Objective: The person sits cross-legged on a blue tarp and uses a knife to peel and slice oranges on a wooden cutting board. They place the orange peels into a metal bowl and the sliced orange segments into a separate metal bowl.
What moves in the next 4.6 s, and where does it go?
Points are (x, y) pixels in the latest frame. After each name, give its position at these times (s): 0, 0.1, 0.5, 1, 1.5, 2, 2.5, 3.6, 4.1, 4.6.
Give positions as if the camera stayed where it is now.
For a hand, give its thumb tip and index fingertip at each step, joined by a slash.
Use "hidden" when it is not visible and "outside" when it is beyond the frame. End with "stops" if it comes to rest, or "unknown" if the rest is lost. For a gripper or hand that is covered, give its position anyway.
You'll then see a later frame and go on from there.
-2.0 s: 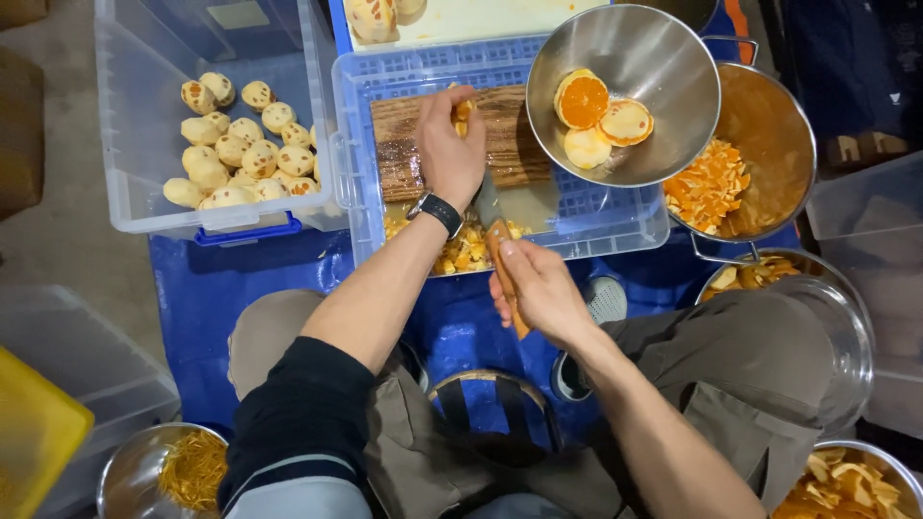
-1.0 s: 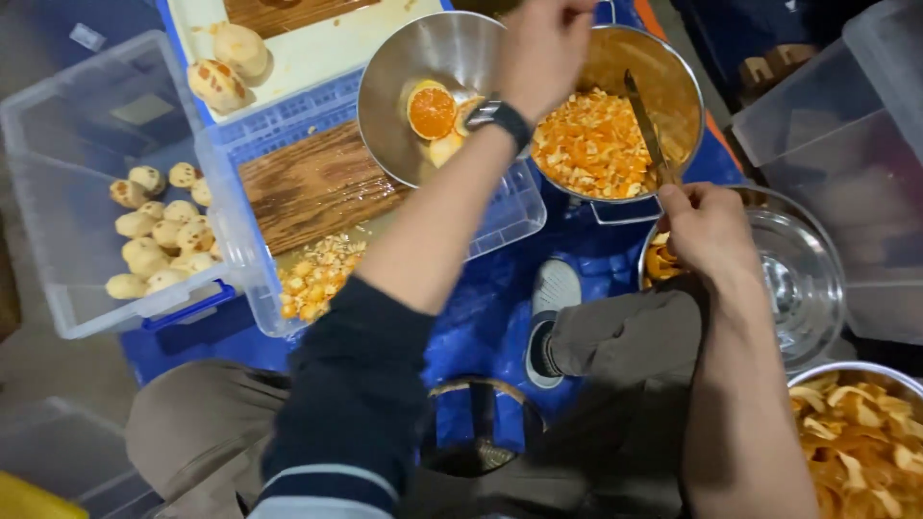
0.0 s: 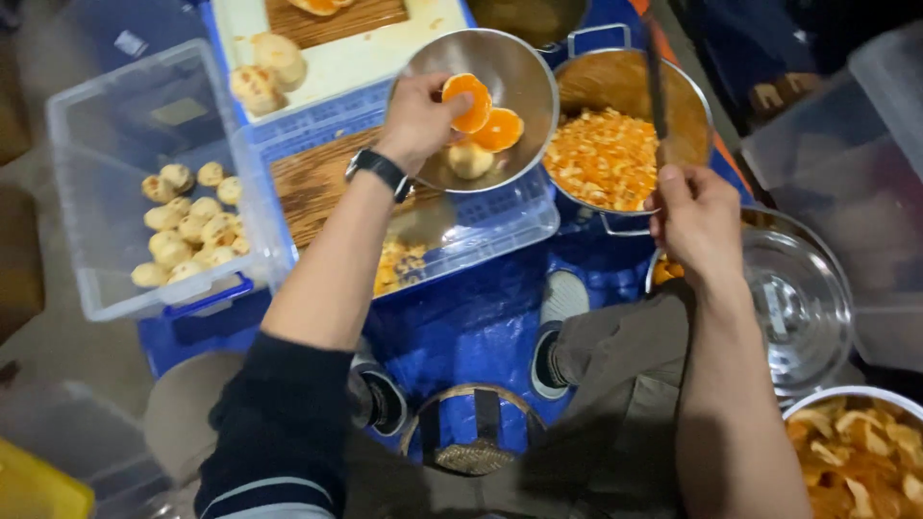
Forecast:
wooden-handled knife: (660, 127) (637, 113) (387, 199) (376, 233) (361, 231) (371, 240) (344, 242) (413, 249) (376, 224) (366, 252)
peeled orange slice: (466, 102) (429, 120) (349, 196) (342, 193) (340, 194) (343, 194) (342, 193) (350, 202) (339, 195) (346, 188)
left hand: (468, 96)/(471, 94) (427, 113)/(431, 109) (348, 193)/(340, 180) (345, 188)/(326, 188) (350, 192)/(332, 189) (342, 196)/(335, 193) (333, 197)/(334, 194) (348, 220)/(363, 189) (358, 220)/(334, 188) (355, 206)/(348, 204)
right hand: (663, 170)/(652, 187) (638, 162)/(625, 182) (436, 254)/(434, 264) (402, 271)/(417, 296) (385, 270)/(405, 287) (395, 295)/(408, 291) (363, 286)/(386, 287) (444, 299)/(451, 298) (393, 270)/(408, 266) (381, 287)/(401, 279)

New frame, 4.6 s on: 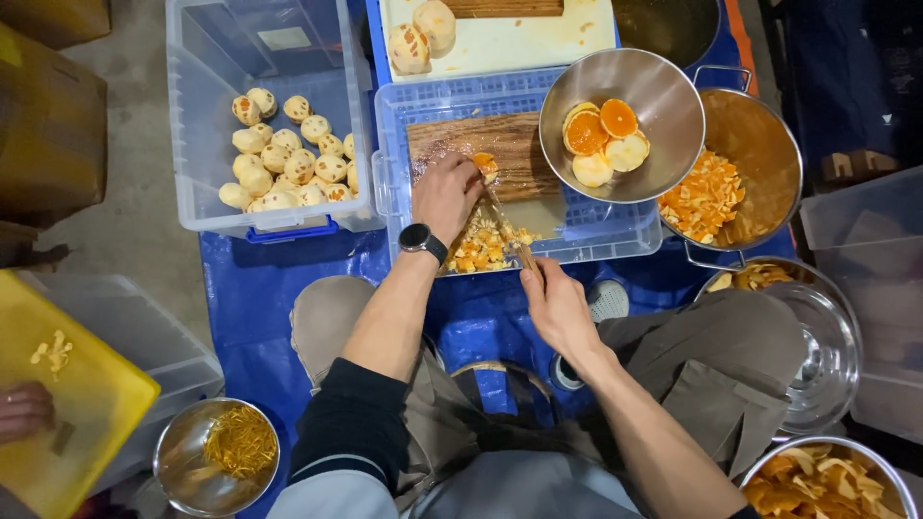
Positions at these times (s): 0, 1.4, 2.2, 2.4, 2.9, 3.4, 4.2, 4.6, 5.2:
wooden-handled knife: (509, 234) (505, 238) (504, 230) (515, 222) (546, 222) (508, 198) (544, 252) (538, 220) (495, 219)
peeled orange slice: (483, 167) (484, 169) (484, 166) (486, 163) (508, 156) stops
peeled orange slice: (617, 118) (617, 118) (617, 118) (617, 118) (617, 118) (617, 118) (645, 104) (477, 128) (461, 173)
left hand: (480, 184)/(473, 181) (469, 189)/(463, 182) (468, 188)/(464, 174) (468, 188)/(457, 168) (495, 134)/(503, 111) (616, 119)/(613, 95) (645, 115)/(641, 97) (491, 124)/(480, 106) (457, 169)/(445, 166)
right hand: (524, 269)/(528, 263) (520, 277)/(523, 277) (524, 270)/(529, 274) (533, 260)/(538, 262) (557, 263)/(559, 258) (558, 273)/(557, 274) (547, 261)/(544, 262) (541, 245)/(546, 244) (514, 267)/(515, 271)

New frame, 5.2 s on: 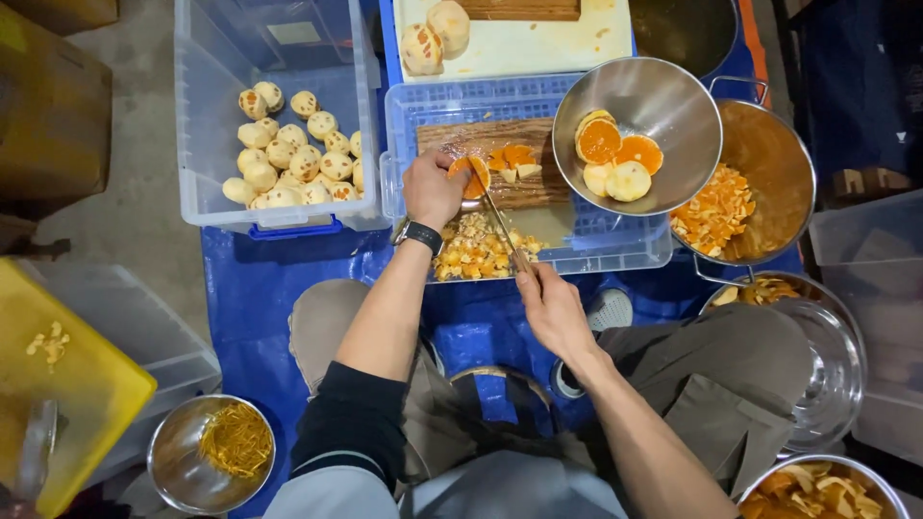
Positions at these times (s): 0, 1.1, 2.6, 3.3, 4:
wooden-handled knife: (502, 225) (495, 243) (534, 229) (530, 225) (498, 204)
peeled orange slice: (469, 176) (471, 174) (476, 183) (484, 179) (487, 181)
left hand: (465, 171)/(452, 168) (452, 173)/(448, 167) (450, 202)/(473, 174) (483, 204)/(476, 178) (484, 201)/(478, 182)
right hand: (520, 275)/(521, 278) (507, 274)/(510, 277) (551, 277)/(552, 276) (542, 269)/(546, 269) (507, 244)/(509, 247)

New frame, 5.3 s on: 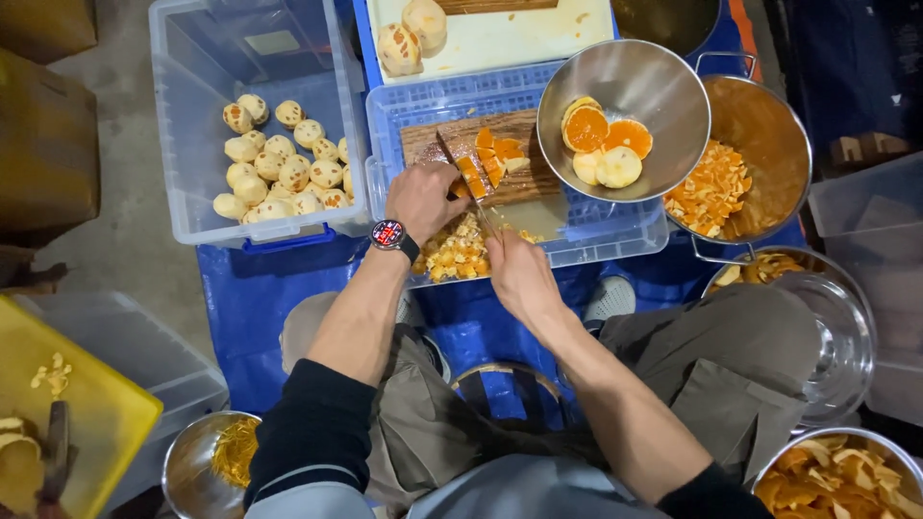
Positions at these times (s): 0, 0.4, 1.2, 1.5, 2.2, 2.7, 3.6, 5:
wooden-handled knife: (476, 205) (503, 247) (548, 211) (532, 230) (514, 233) (806, 200) (658, 183) (827, 212)
peeled orange slice: (505, 151) (505, 151) (510, 153) (509, 146) (478, 130) (807, 59) hidden hidden
peeled orange slice: (472, 176) (476, 174) (498, 157) (505, 151) (478, 130) (810, 58) hidden hidden
left hand: (465, 200)/(454, 185) (469, 197)/(453, 187) (505, 152)/(494, 129) (516, 144)/(505, 132) (492, 120)/(495, 109) (825, 54)/(835, 43) (499, 114)/(509, 91) (806, 91)/(816, 88)
right hand: (490, 241)/(493, 247) (521, 292)/(522, 288) (551, 255)/(557, 247) (537, 256)/(532, 251) (527, 249)/(517, 243) (803, 233)/(784, 229) (670, 241)/(659, 221) (825, 264)/(801, 260)

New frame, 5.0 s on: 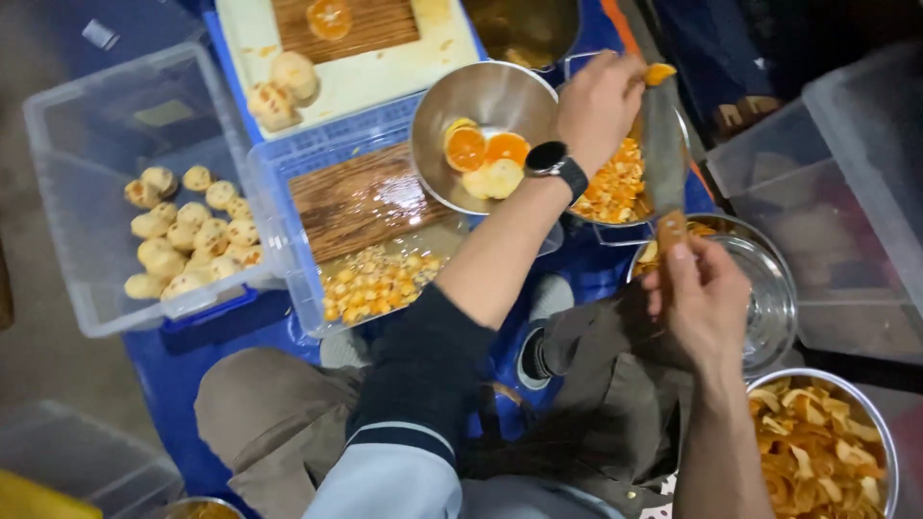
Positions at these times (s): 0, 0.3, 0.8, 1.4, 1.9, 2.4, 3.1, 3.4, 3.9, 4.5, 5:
wooden-handled knife: (666, 195) (675, 192) (627, 189) (621, 184) (580, 158) (397, 243) (356, 217) (379, 253) (388, 281) (350, 233) (430, 296)
peeled orange slice: (502, 177) (502, 177) (513, 175) (530, 194) (378, 189) (348, 209) stops
left hand: (630, 89)/(638, 84) (596, 107)/(612, 111) (517, 194)/(501, 164) (557, 211)/(524, 197) (388, 188)/(377, 170) (357, 208)/(338, 205) (355, 205)/(335, 208) (353, 205)/(331, 208) (343, 209)/(334, 210) (342, 206)/(337, 209) (326, 224)/(325, 203)
right hand: (673, 242)/(659, 241) (681, 222)/(682, 229) (637, 216)/(648, 211) (633, 215)/(647, 210) (585, 227)/(595, 205) (427, 291)/(427, 288) (375, 262)/(385, 258) (401, 301)/(413, 298) (396, 309)/(410, 302) (370, 275)/(385, 273) (456, 340)/(461, 343)

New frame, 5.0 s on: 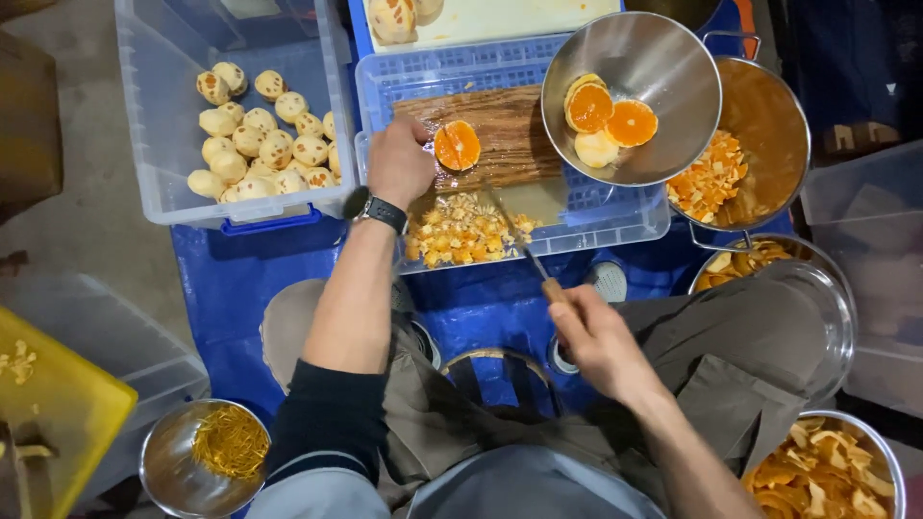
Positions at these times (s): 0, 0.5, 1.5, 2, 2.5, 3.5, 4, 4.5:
wooden-handled knife: (531, 257) (532, 223) (507, 219) (505, 202) (507, 213) (496, 216) (543, 218) (552, 236)
peeled orange slice: (456, 146) (461, 150) (480, 146) (483, 149) (479, 147) (479, 147) (493, 138) (484, 139)
left hand: (425, 158)/(428, 135) (452, 164)/(464, 132) (475, 165)/(470, 152) (476, 166)/(472, 151) (474, 177)/(462, 146) (471, 167)/(457, 153) (482, 165)/(480, 133) (589, 96)/(625, 76)
right hand: (553, 308)/(550, 312) (554, 279)/(553, 281) (519, 257)/(521, 255) (507, 247)/(513, 251) (516, 250)/(519, 250) (514, 266)/(517, 264) (553, 268)/(555, 261) (559, 281)/(561, 273)

